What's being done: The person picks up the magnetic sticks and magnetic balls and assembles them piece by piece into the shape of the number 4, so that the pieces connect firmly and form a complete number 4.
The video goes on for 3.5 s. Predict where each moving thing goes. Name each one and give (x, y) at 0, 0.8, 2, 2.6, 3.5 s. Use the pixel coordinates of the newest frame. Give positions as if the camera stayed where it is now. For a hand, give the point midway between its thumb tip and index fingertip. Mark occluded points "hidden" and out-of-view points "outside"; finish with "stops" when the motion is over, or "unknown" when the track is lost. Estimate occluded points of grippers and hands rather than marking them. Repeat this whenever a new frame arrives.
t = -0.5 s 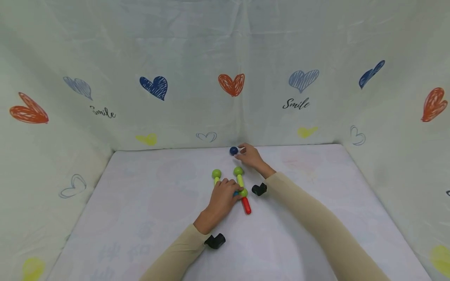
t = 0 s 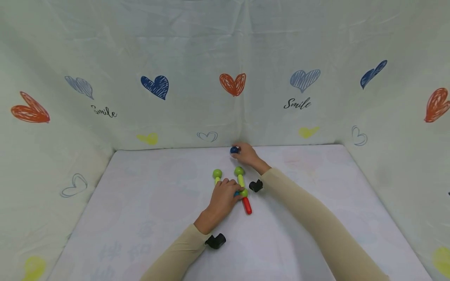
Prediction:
blue magnetic ball: (234, 151) (241, 158) (260, 201) (257, 219) (251, 219)
right hand: (231, 151) (237, 158) (257, 202) (253, 221) (249, 221)

